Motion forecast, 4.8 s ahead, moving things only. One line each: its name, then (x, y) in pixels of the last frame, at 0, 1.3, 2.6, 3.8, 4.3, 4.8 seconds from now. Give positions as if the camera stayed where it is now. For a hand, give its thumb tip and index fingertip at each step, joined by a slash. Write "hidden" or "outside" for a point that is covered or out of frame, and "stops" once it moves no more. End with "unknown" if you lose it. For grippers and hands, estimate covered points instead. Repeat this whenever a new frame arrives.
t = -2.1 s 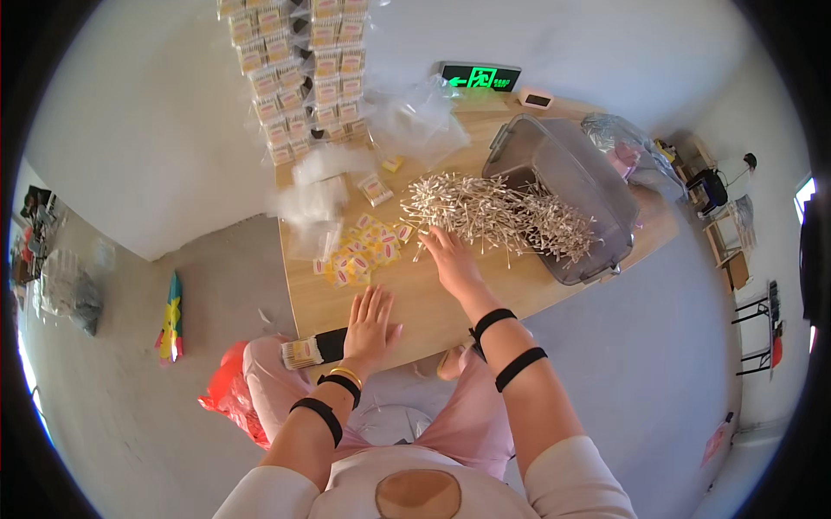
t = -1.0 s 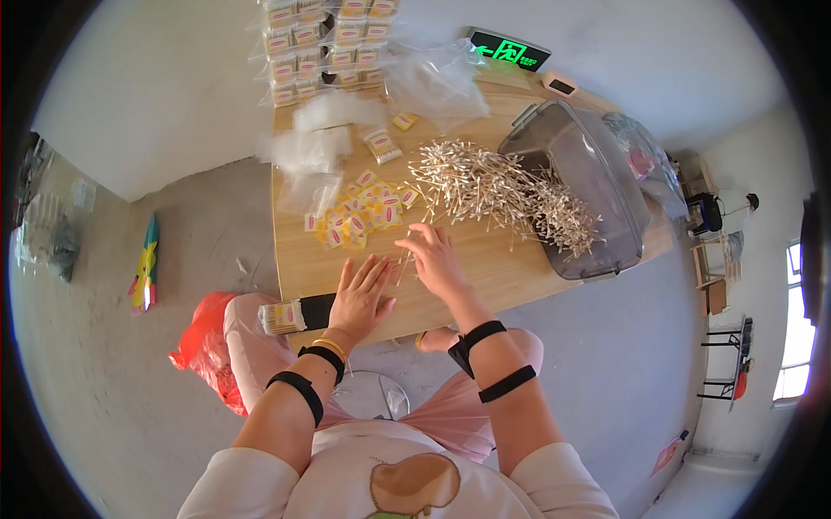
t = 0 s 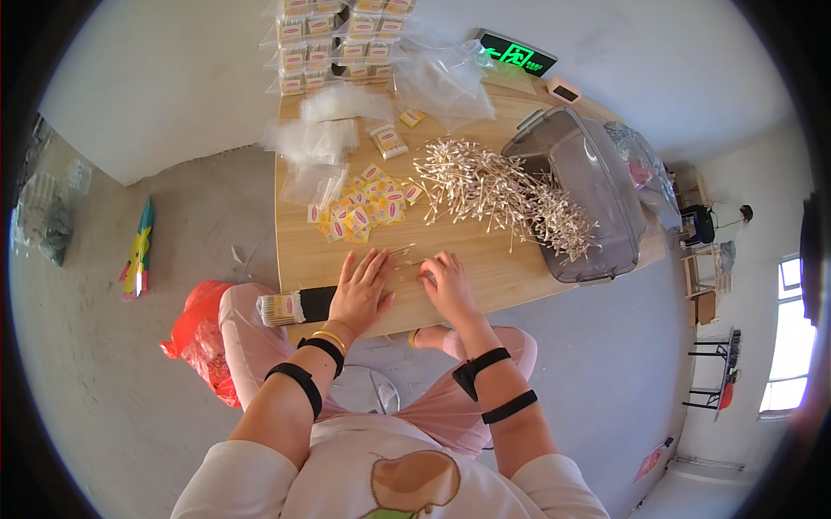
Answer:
right hand: (423, 280)/(423, 273) (416, 254)/(418, 247) (436, 215)/(439, 210) (424, 205)/(424, 202) (426, 206)/(430, 206) (430, 214)/(432, 211)

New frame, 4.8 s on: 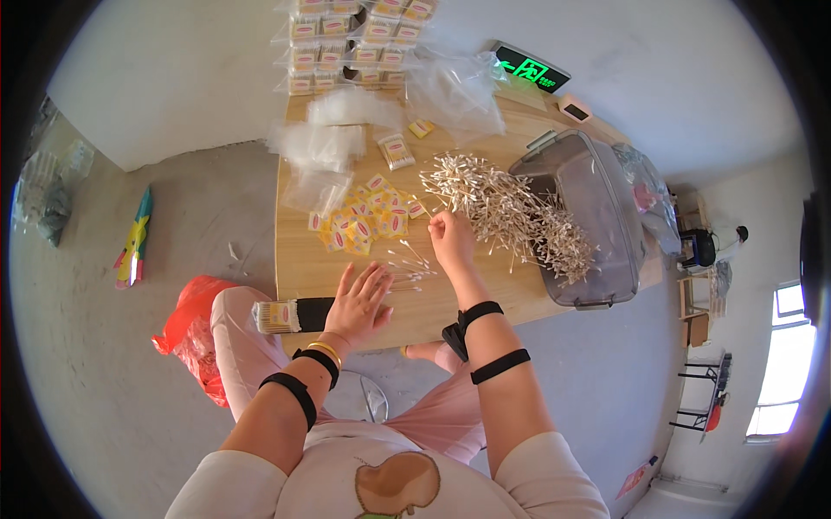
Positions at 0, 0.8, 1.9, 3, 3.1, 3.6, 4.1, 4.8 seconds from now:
small bunch of cotton swabs: (410, 270) (409, 272) hidden (379, 280) (381, 280) (393, 280) stops
left hand: (387, 310)/(390, 275) (387, 310)/(390, 275) (390, 300)/(388, 256) (375, 301)/(367, 255) (376, 306)/(371, 262) (398, 305)/(390, 259) (395, 311)/(392, 261) (394, 314)/(390, 267)
right hand: (432, 227)/(435, 224) (441, 246)/(445, 242) (399, 271)/(401, 248) (402, 277)/(402, 259) (389, 273)/(389, 255) (437, 286)/(439, 269) (433, 287)/(436, 272) (430, 287)/(433, 272)

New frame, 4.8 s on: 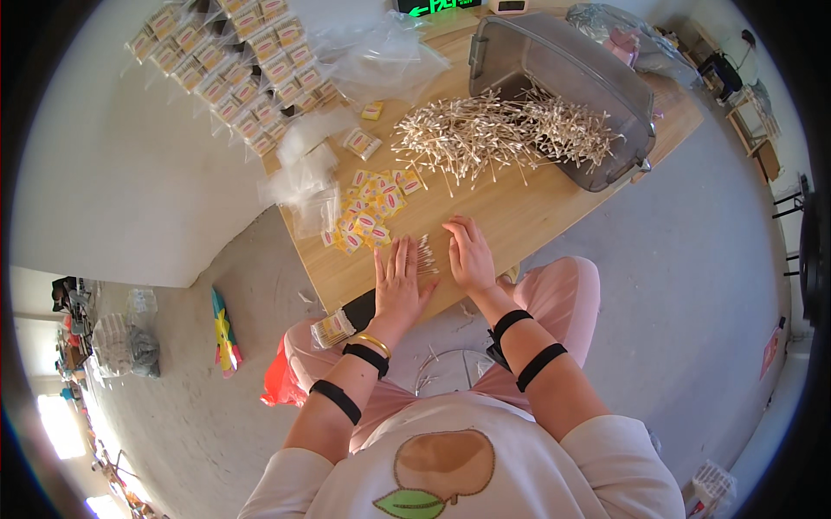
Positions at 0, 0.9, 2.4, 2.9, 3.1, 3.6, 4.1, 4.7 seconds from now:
left hand: (438, 280)/(412, 241) (418, 280)/(385, 248) (415, 281)/(385, 246) (423, 280)/(390, 246) (432, 277)/(397, 243) (436, 294)/(417, 256) (427, 288)/(406, 255) (378, 326)/(389, 324)
right hand: (454, 240)/(449, 225) (419, 280)/(416, 238) (423, 271)/(419, 233) (434, 278)/(438, 232) (427, 278)/(431, 233) (440, 247)/(439, 245) (439, 246)/(438, 243) (420, 326)/(413, 319)

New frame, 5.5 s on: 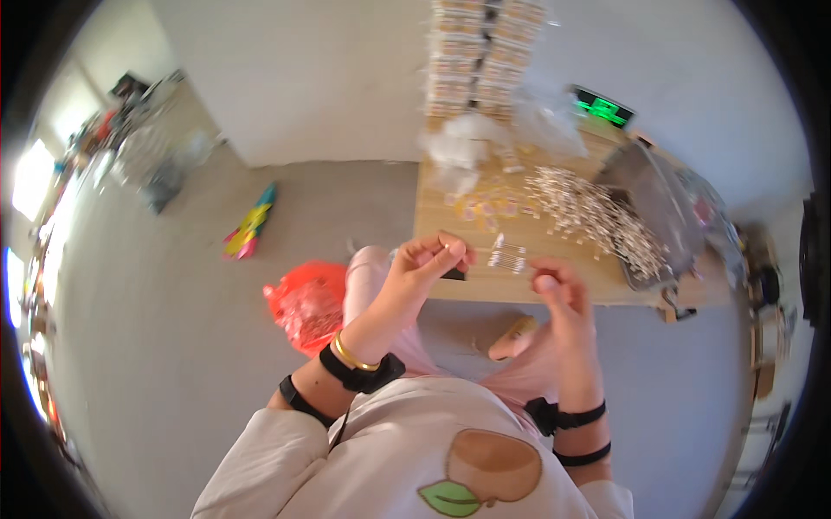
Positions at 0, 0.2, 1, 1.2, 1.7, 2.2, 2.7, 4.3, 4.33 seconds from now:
single cotton swab: (475, 250) (357, 241) hidden hidden hidden hidden hidden hidden hidden
single cotton swab: hidden hidden hidden hidden (531, 210) (508, 234) (505, 271) hidden hidden
left hand: (454, 249)/(462, 259) (346, 250)/(351, 248) (442, 293)/(435, 280) (469, 296)/(457, 269) (466, 309)/(450, 279) stops
right hand: (538, 280)/(530, 271) (536, 286)/(528, 285) (549, 273)/(547, 272) (550, 250)/(549, 250) (531, 216)/(540, 212) (517, 241)/(517, 234) (519, 278)/(515, 269) (507, 278)/(505, 264) (507, 277)/(505, 263)

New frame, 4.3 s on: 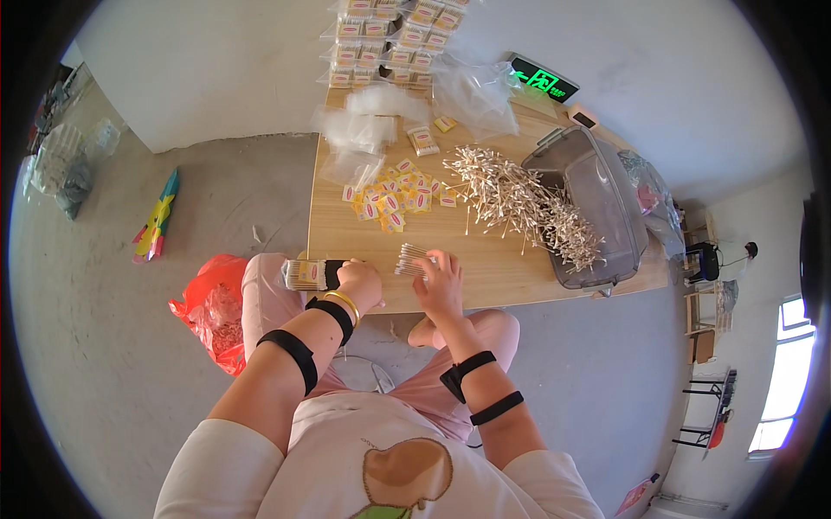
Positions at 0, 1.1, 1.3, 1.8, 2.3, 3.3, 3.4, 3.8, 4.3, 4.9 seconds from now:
left hand: (379, 309)/(362, 274) (382, 308)/(362, 275) (382, 307)/(362, 275) (383, 308)/(362, 274) (382, 308)/(362, 275) (382, 310)/(362, 276) (382, 309)/(362, 275) (384, 303)/(367, 261) (412, 292)/(394, 245) (406, 291)/(403, 250)
right hand: (419, 278)/(416, 263) (419, 281)/(414, 275) (420, 281)/(414, 275) (426, 276)/(418, 269) (426, 269)/(419, 261) (429, 262)/(421, 253) (429, 261)/(421, 250) (421, 280)/(431, 251) (402, 288)/(421, 253) (440, 291)/(465, 262)

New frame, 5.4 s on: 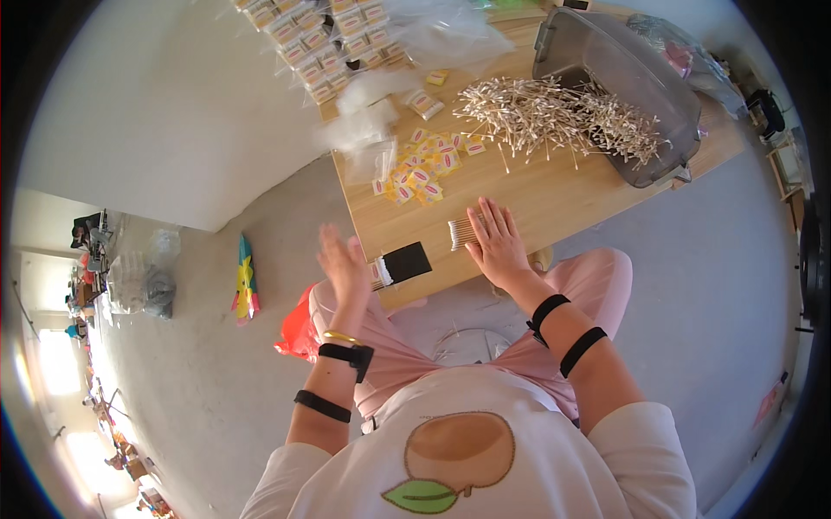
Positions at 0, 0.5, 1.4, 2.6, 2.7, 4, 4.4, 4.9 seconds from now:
small labeled plastic bag of cotton swabs: (377, 274) (374, 276) (370, 278) (364, 277) (363, 276) (399, 342) (443, 349) (441, 319)
small bunch of cotton swabs: (462, 234) (439, 245) (396, 266) hidden hidden hidden hidden hidden
left hand: (361, 241)/(332, 227) (350, 258)/(362, 275) (331, 266)/(355, 285) (369, 268)/(367, 267) (369, 268)/(366, 267) (406, 333)/(398, 321) (442, 361)/(432, 331) (417, 311)/(420, 294)

